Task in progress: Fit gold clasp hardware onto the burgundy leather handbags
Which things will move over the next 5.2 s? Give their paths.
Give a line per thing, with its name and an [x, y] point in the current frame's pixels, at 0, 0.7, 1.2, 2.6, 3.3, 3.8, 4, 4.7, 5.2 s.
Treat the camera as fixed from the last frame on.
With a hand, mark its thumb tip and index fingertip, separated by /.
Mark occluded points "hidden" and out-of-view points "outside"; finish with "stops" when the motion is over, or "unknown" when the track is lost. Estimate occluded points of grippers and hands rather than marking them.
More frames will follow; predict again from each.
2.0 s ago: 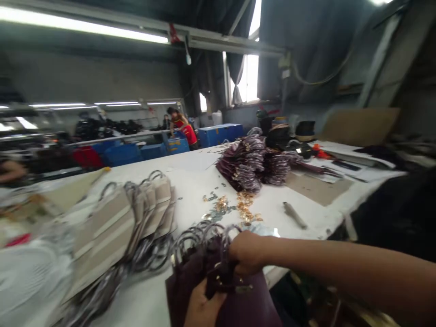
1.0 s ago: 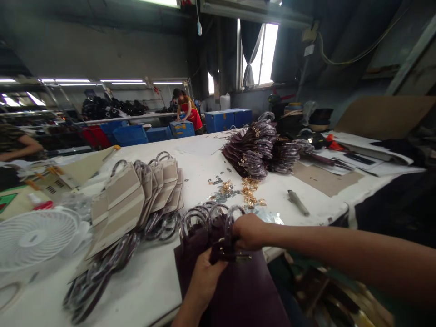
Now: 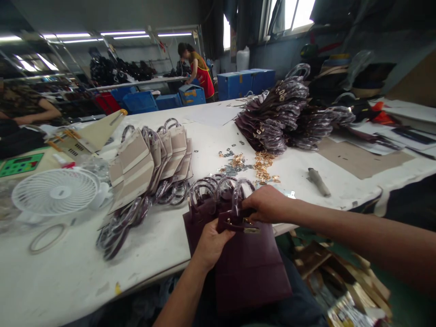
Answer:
burgundy handbag panel with beige lining: [249, 260] [256, 285] hidden outside [233, 308] [235, 321] [236, 316] [246, 324] [250, 325]
left hand: [239, 228]/[238, 220] [248, 271]/[246, 239] unknown

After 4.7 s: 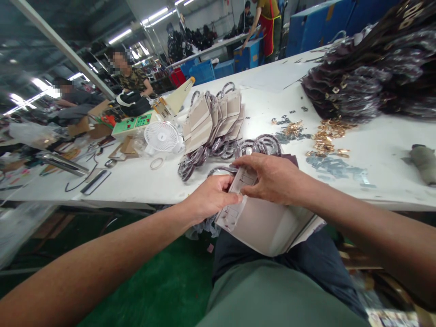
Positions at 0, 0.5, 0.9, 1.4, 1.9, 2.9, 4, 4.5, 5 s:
burgundy handbag panel with beige lining: [267, 218] [270, 218] [273, 218] [272, 220] [271, 222] [270, 213] [242, 235] [236, 229] [256, 281]
left hand: [246, 201]/[246, 192] [250, 202]/[249, 192] [248, 201]/[249, 193] [247, 202]/[247, 195] [246, 203]/[247, 194] [243, 188]/[249, 184] [242, 215]/[246, 192] [258, 255]/[259, 211] [268, 259]/[273, 223]
right hand: [245, 186]/[233, 163] [248, 187]/[237, 162] [250, 186]/[239, 162] [249, 187]/[238, 159] [248, 192]/[244, 159] [250, 174]/[233, 138] [242, 209]/[245, 213] unknown

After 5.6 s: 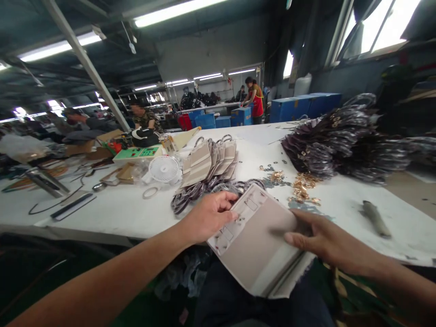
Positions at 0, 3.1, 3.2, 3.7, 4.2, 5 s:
burgundy handbag panel with beige lining: [259, 241] [210, 162] stops
small gold clasp piece: hidden hidden hidden hidden [293, 195] [248, 199]
right hand: [284, 230]/[272, 210] [272, 218]/[278, 209] [275, 219]/[280, 209] [302, 196]/[301, 197] [292, 196]/[294, 199] [247, 201]/[246, 199]

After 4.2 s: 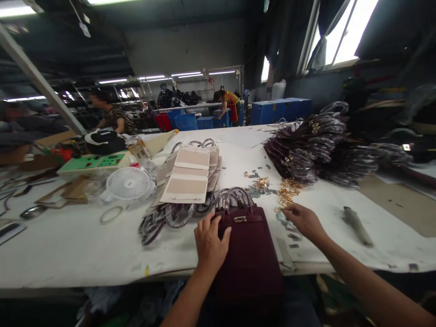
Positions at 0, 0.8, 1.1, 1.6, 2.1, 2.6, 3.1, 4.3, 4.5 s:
small gold clasp piece: [283, 210] [236, 225] [234, 231] [236, 224] [231, 228] [225, 227] [224, 228] [223, 224] [223, 223]
left hand: [227, 227]/[221, 217] [224, 224]/[222, 222] [218, 224]/[217, 222] [217, 226]/[211, 215] [215, 223]/[216, 220] [215, 225]/[216, 222] [218, 226]/[218, 223] [218, 225]/[220, 223] [217, 222]/[217, 221]
right hand: [283, 211]/[284, 214] [235, 228]/[234, 223] [235, 232]/[235, 231] [239, 226]/[238, 224] [233, 228]/[234, 229] [227, 232]/[225, 226] [227, 230]/[224, 227] [226, 227]/[225, 222] [224, 226]/[225, 223]

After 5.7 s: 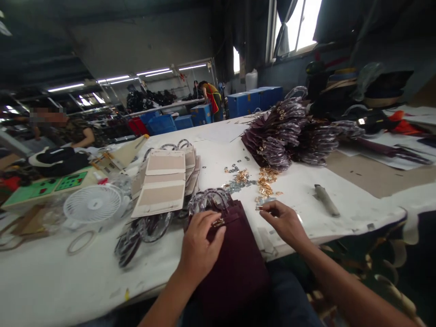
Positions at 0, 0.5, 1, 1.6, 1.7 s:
small gold clasp piece: [260, 209] [237, 235] [239, 225] [228, 235] [225, 232]
left hand: [219, 228]/[220, 216] [236, 238]/[239, 234] [233, 236]/[233, 210] [235, 217]/[234, 212] [239, 210]/[238, 205]
right hand: [261, 211]/[263, 211] [241, 236]/[240, 236] [240, 228]/[242, 236] [232, 238]/[230, 238] [230, 235]/[228, 235]

